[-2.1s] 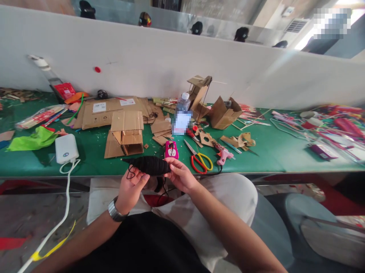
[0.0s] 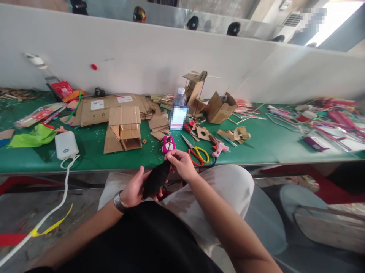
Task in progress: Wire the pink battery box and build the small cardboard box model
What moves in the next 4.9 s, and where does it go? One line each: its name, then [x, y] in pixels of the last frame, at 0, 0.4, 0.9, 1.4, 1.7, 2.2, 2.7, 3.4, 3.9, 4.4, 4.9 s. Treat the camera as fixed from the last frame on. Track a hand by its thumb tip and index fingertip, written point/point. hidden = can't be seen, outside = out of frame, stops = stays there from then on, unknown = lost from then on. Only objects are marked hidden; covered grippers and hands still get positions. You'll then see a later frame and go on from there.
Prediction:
black yarn spool: [156, 179] [151, 168] [153, 163] [153, 161] [152, 162] [157, 161] [157, 158] [156, 161] [150, 170] [141, 169] [131, 178]
left hand: [145, 166]/[163, 174] [144, 165]/[159, 169] [150, 169]/[153, 164] [155, 173]/[147, 158] [156, 174]/[147, 158] [156, 174]/[148, 158] [158, 178]/[150, 162] [152, 174]/[144, 159] [153, 168]/[156, 167] [138, 163]/[143, 159] [126, 162]/[133, 157]
right hand: [167, 154]/[167, 158] [166, 154]/[164, 151] [161, 163]/[162, 162] [163, 161]/[164, 163] [160, 168]/[159, 163] [167, 161]/[166, 163] [158, 172]/[165, 150] [167, 158]/[167, 161] [168, 161]/[169, 164] [192, 144]/[192, 147] [198, 140]/[197, 144]

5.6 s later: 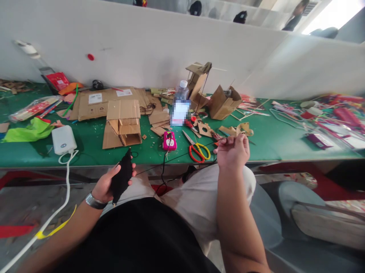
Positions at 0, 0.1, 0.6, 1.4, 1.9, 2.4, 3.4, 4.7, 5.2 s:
black yarn spool: [121, 177] [122, 177] [120, 179] [127, 176] [99, 163] [87, 154] [103, 161] [124, 175] [153, 196]
left hand: [122, 164]/[131, 159] [122, 166]/[131, 160] [122, 172]/[131, 162] [127, 166]/[135, 159] [108, 157]/[105, 149] [101, 151]/[91, 144] [114, 159]/[108, 148] [122, 180]/[119, 163] [149, 208]/[157, 196]
right hand: [242, 130]/[238, 138] [245, 130]/[241, 138] [227, 132]/[224, 136] [156, 172]/[158, 175] [194, 143]/[199, 155] [206, 140]/[220, 151] [252, 127]/[240, 144] [167, 129]/[168, 135] [153, 184]/[157, 192]

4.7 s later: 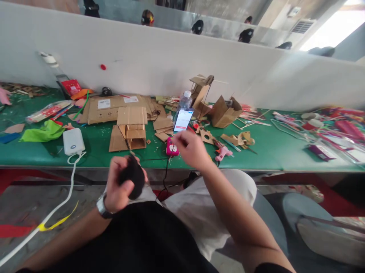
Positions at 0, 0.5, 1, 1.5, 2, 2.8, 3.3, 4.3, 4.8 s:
black yarn spool: [132, 177] [158, 199] [150, 174] [144, 181] [145, 167] [162, 194] [151, 171] [151, 170] [209, 131]
left hand: [130, 181]/[127, 165] [153, 209]/[160, 199] [153, 176]/[153, 171] [133, 172]/[146, 170] [141, 162]/[139, 154] [159, 204]/[164, 191] [154, 171]/[153, 166] [150, 169]/[145, 161] [137, 156]/[123, 143]
right hand: [172, 136]/[173, 141] [158, 187]/[161, 194] [154, 187]/[157, 188] [157, 174]/[159, 182] [149, 187]/[151, 186] [163, 175]/[163, 180] [159, 177]/[161, 182] [149, 189]/[158, 173] [207, 134]/[215, 132]

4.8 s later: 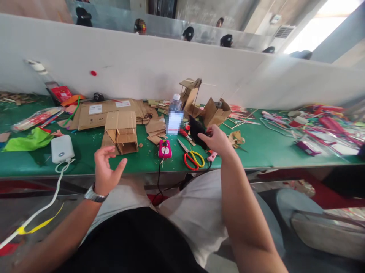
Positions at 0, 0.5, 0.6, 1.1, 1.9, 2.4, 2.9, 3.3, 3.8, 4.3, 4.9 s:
black yarn spool: [198, 132] [202, 131] [209, 135] stops
small cardboard box model: [121, 132] [122, 131] [122, 132] [120, 136] [121, 145] [124, 142] [125, 142] [128, 140] [127, 140] [128, 139] [135, 144]
red utility knife: [184, 133] [184, 133] [184, 133] [184, 134] [186, 131] [188, 130] [190, 127] [189, 128] [187, 132] [157, 157] [151, 157]
left hand: [127, 160]/[112, 148] [124, 139]/[113, 126] [123, 137]/[109, 120] [120, 135]/[114, 121] [113, 147]/[115, 128] [106, 136]/[106, 124] [110, 148]/[104, 151] [115, 150]/[117, 148] [121, 146]/[124, 141] [129, 147]/[130, 148] [150, 167]/[148, 159]
right hand: [197, 135]/[205, 133] [200, 133]/[203, 129] [190, 133]/[192, 129] [179, 137]/[182, 132] [186, 136]/[189, 132] [189, 136]/[190, 129] [185, 135]/[189, 128] [184, 129]/[187, 131] [181, 132]/[185, 131] [152, 158]/[152, 150] [149, 158]/[146, 150]

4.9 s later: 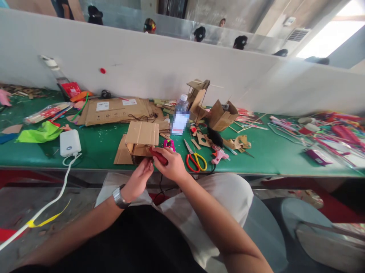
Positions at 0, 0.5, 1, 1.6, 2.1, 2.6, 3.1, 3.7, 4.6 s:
red utility knife: [159, 156] [159, 158] [160, 152] [156, 153] [165, 154] [169, 153] [176, 152] [200, 147] [204, 151]
left hand: [154, 166]/[153, 158] [143, 148]/[140, 130] [146, 146]/[145, 130] [146, 148]/[147, 131] [144, 146]/[145, 131] [135, 143]/[133, 122] [130, 148]/[130, 141] [122, 142]/[125, 142] [124, 142]/[124, 143]
right hand: [154, 157]/[151, 149] [157, 159]/[152, 149] [159, 156]/[157, 144] [153, 156]/[153, 146] [160, 155]/[163, 148] [165, 154]/[169, 148] [180, 148]/[176, 147] [201, 150]/[198, 149] [195, 162]/[195, 151]

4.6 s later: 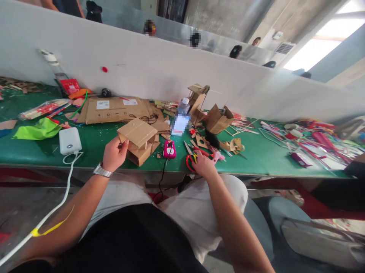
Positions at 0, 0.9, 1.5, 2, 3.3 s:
red and yellow handled scissors: [192, 157] [196, 147] [200, 149] [198, 151] [131, 94]
left hand: [127, 141]/[127, 143] [128, 160]/[123, 155] [136, 156]/[135, 149] [135, 153]/[135, 148] [128, 145]/[132, 143]
right hand: [194, 162]/[194, 152] [200, 153]/[198, 145] [208, 144]/[201, 144] [214, 147]/[205, 149] [119, 48]/[132, 87]

